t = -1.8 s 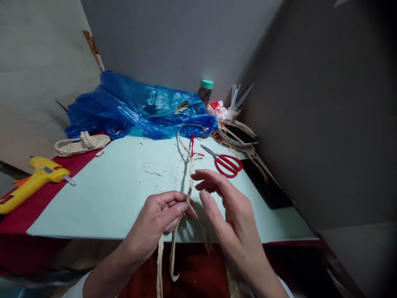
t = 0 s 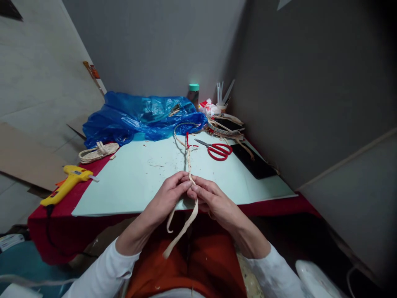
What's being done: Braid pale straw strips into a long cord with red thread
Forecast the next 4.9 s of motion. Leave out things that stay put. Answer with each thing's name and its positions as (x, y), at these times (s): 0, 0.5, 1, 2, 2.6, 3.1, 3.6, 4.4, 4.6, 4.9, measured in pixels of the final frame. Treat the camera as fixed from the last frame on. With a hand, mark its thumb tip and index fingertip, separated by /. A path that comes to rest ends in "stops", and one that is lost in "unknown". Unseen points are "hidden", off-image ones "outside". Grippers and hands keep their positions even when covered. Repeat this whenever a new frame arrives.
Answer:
left hand: (194, 182)/(197, 181) (193, 184)/(189, 184) (194, 188)/(191, 191) (192, 187)/(192, 187) (187, 190)/(186, 187) (189, 209)/(204, 202) (196, 183)/(195, 186) (194, 188)/(194, 189) (194, 189)/(192, 187) (193, 190)/(189, 183)
right hand: (190, 185)/(185, 187) (189, 190)/(189, 193) (199, 201)/(194, 206) (202, 192)/(200, 200) (187, 186)/(186, 193) (188, 185)/(182, 186) (192, 185)/(182, 184) (196, 202)/(189, 204) (196, 204)/(190, 197) (192, 185)/(190, 193)

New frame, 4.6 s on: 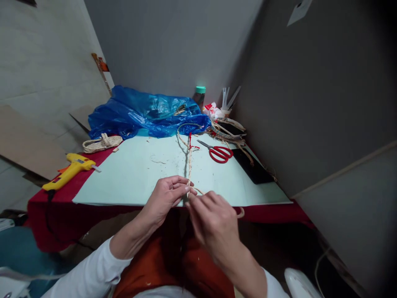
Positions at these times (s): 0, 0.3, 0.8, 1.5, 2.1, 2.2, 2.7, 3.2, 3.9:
thin pale straw strip: (246, 153) (246, 153) (246, 153) (246, 153) (246, 153) (246, 153) (246, 153) (248, 146) (217, 150)
left hand: (195, 186)/(193, 185) (194, 187)/(191, 180) (183, 186)/(181, 193) (191, 192)/(192, 198) (197, 186)/(193, 190) (198, 186)/(193, 191) (198, 185)/(190, 192) (200, 185)/(190, 193) (196, 185)/(188, 191)
right hand: (195, 201)/(190, 194) (194, 183)/(190, 190) (190, 186)/(192, 198) (192, 185)/(190, 195) (195, 190)/(193, 185) (196, 192)/(193, 183) (207, 184)/(200, 183) (257, 155)/(250, 155) (222, 156)/(223, 165)

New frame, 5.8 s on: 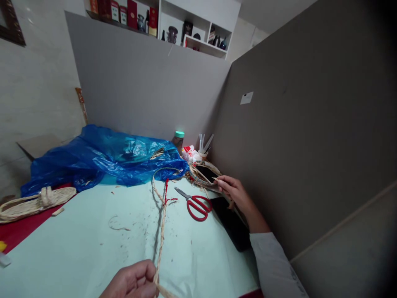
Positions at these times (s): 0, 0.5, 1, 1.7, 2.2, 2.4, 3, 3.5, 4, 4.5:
braided straw cord: hidden hidden (164, 231) (175, 195) (169, 199) (168, 201) (163, 194) (162, 188) (165, 188) (166, 189)
wide pale straw strip: (211, 166) (211, 166) (211, 166) (208, 164) (208, 165) (208, 165) (185, 183) (179, 207) (195, 210) (182, 228)
right hand: (217, 180)/(214, 184) (227, 191)/(224, 193) (229, 191)/(225, 192) (217, 164)/(215, 165) (210, 169)/(212, 166) (213, 166)/(213, 167) (189, 181)/(191, 193) (182, 204)/(181, 216) (183, 190)/(187, 202) (168, 202)/(174, 216)

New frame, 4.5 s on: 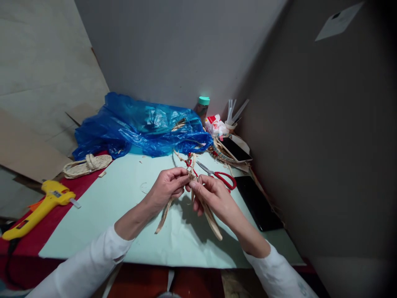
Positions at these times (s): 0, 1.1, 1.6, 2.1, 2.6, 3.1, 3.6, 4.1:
braided straw cord: (189, 168) (188, 175) (194, 176) (195, 172) (201, 191) (200, 192) (208, 183) (195, 194)
wide pale straw strip: (204, 203) (207, 206) (209, 211) (202, 207) hidden hidden hidden hidden
left hand: (193, 175)/(191, 181) (193, 182)/(194, 182) (197, 187)/(193, 191) (199, 189)/(193, 192) (203, 240)/(199, 240) (200, 247)/(194, 243) (193, 208)/(192, 212) (195, 174)/(194, 173)
right hand: (192, 182)/(198, 195) (197, 187)/(199, 194) (200, 191)/(205, 198) (265, 200)/(246, 195) (192, 167)/(191, 162) (192, 165)/(193, 165) (204, 165)/(205, 162) (196, 172)/(195, 171)

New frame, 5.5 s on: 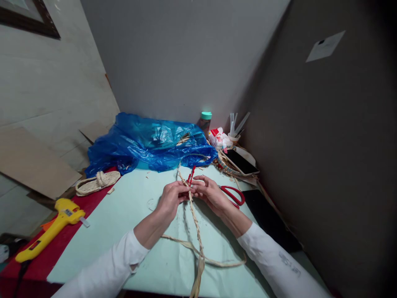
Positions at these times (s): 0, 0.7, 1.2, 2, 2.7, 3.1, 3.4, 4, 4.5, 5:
left hand: (192, 189)/(191, 188) (193, 190)/(192, 191) (197, 188)/(193, 187) (194, 188)/(192, 188) (193, 188)/(189, 188) (193, 186)/(189, 187) (193, 185)/(188, 186) (190, 188)/(188, 190) (193, 186)/(191, 190) (187, 180)/(186, 179)
right hand: (192, 186)/(196, 179) (194, 184)/(198, 181) (201, 180)/(203, 179) (196, 186)/(199, 180) (191, 182)/(196, 175) (192, 179)/(196, 173) (195, 184)/(195, 184) (197, 190)/(195, 191) (192, 179)/(194, 175) (191, 181)/(191, 188)

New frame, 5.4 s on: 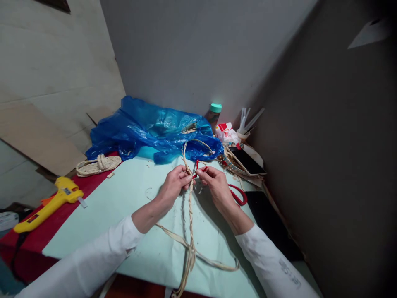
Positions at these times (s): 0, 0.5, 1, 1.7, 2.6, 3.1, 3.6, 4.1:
braided straw cord: (190, 205) (192, 206) (188, 207) (200, 179) (202, 159) (198, 156) (197, 158) (199, 162)
red thread: (196, 171) (193, 170) (196, 169) (197, 167) (197, 178) (198, 173) (196, 178) (198, 178)
left hand: (194, 176)/(191, 175) (192, 176)/(188, 175) (195, 177)/(192, 175) (200, 182)/(203, 185) (199, 180)/(201, 182) (196, 178)/(198, 182) (197, 180)/(197, 183) (196, 182)/(199, 182)
right hand: (197, 171)/(198, 176) (193, 188)/(198, 195) (201, 173)/(199, 181) (215, 150)/(205, 157) (206, 117)/(202, 124) (195, 125)/(196, 132) (197, 165)/(199, 173) (195, 170)/(200, 175)

